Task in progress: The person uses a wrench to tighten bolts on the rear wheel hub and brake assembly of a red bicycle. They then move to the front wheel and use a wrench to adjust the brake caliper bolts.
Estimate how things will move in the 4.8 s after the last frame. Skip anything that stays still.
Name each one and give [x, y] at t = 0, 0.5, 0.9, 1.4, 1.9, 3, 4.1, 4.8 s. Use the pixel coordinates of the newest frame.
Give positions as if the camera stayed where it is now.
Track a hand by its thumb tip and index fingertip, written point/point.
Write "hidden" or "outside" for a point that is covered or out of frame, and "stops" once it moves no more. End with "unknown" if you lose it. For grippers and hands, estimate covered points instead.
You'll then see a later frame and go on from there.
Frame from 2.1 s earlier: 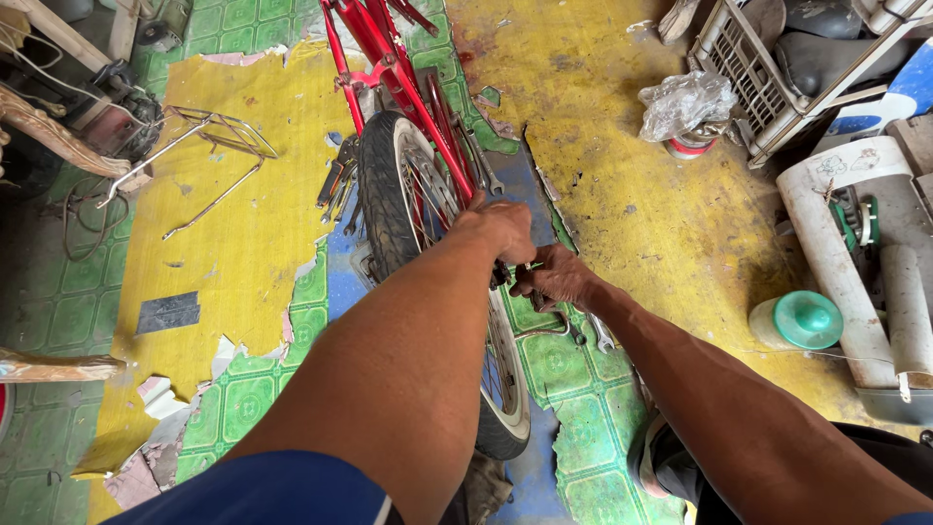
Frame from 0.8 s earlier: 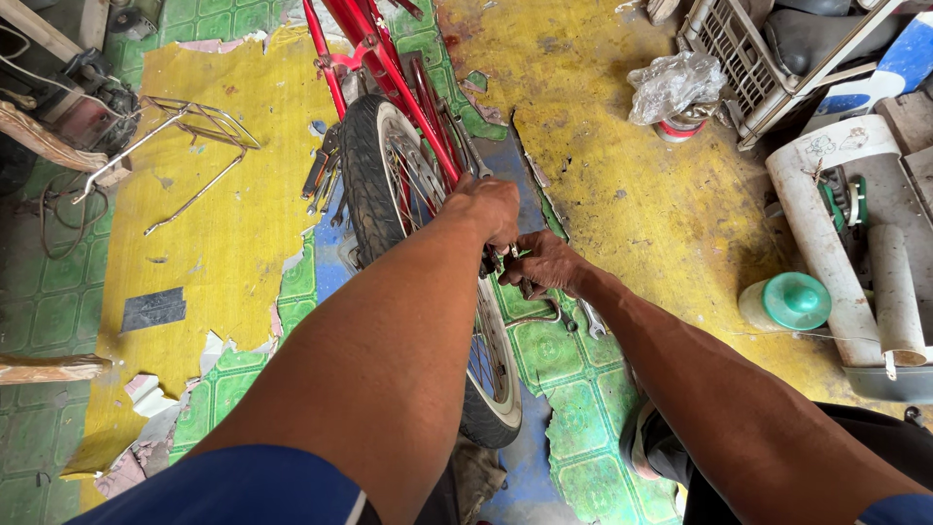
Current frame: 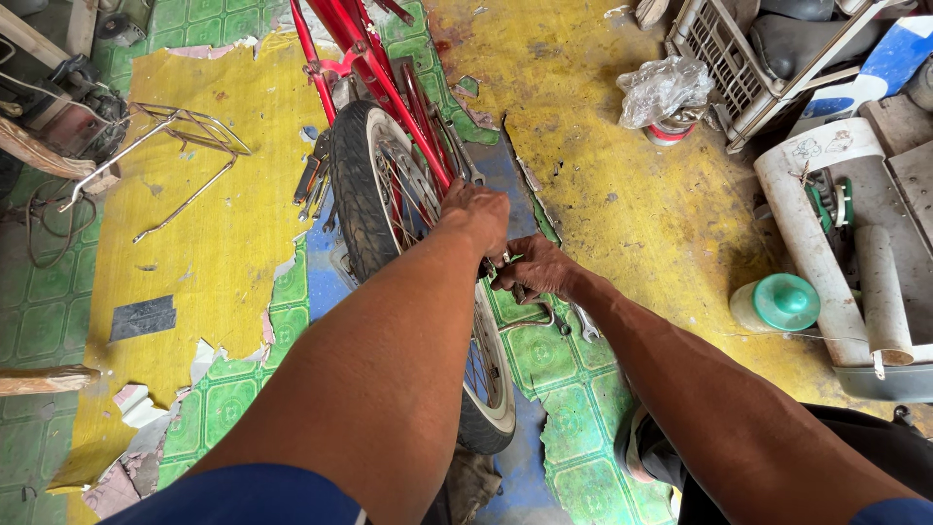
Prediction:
left hand: [495, 264]/[479, 239] [492, 245]/[487, 231] [490, 260]/[482, 237] stops
right hand: [505, 285]/[495, 269] [504, 284]/[493, 268] [502, 286]/[495, 274] [500, 286]/[488, 266] [499, 287]/[485, 264] [485, 290]/[488, 278] [498, 285]/[487, 265] [497, 287]/[491, 276]

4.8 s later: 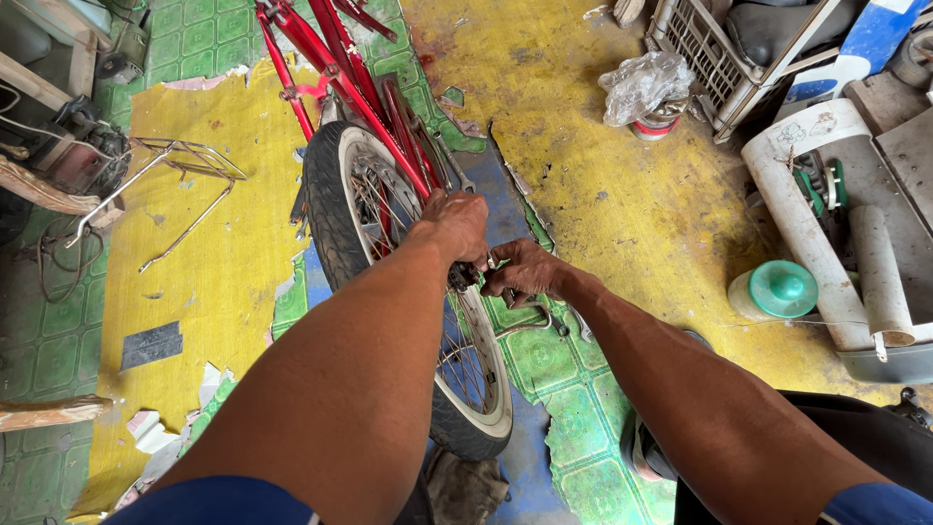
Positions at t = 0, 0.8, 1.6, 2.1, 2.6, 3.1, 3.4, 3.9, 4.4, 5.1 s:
left hand: [478, 268]/[465, 253] [478, 269]/[463, 255] [483, 261]/[474, 243] [485, 264]/[474, 237] [485, 260]/[473, 236] [484, 266]/[470, 242] [477, 256]/[473, 238] [492, 238]/[480, 218] [478, 244]/[472, 227] [493, 234]/[492, 214]

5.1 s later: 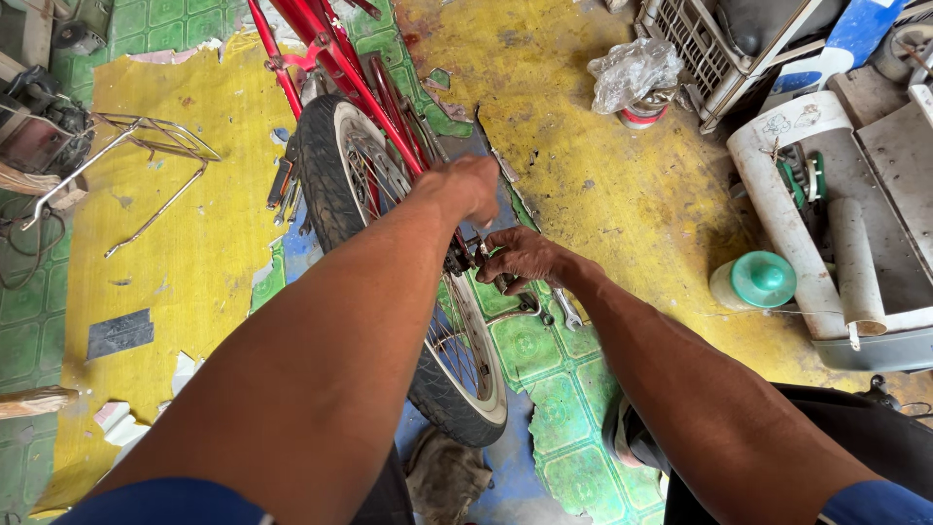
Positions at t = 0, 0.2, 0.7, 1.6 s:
red bicycle: [369, 165] [372, 164] [381, 183] [383, 185]
small metal wrench: [480, 230] [507, 174] hidden hidden
left hand: [479, 221]/[478, 201] [478, 156]/[482, 140] [436, 107]/[429, 100] [436, 129]/[424, 106]
right hand: [481, 277]/[487, 269] [482, 276]/[485, 268] [507, 265]/[489, 240] [759, 308]/[760, 314]

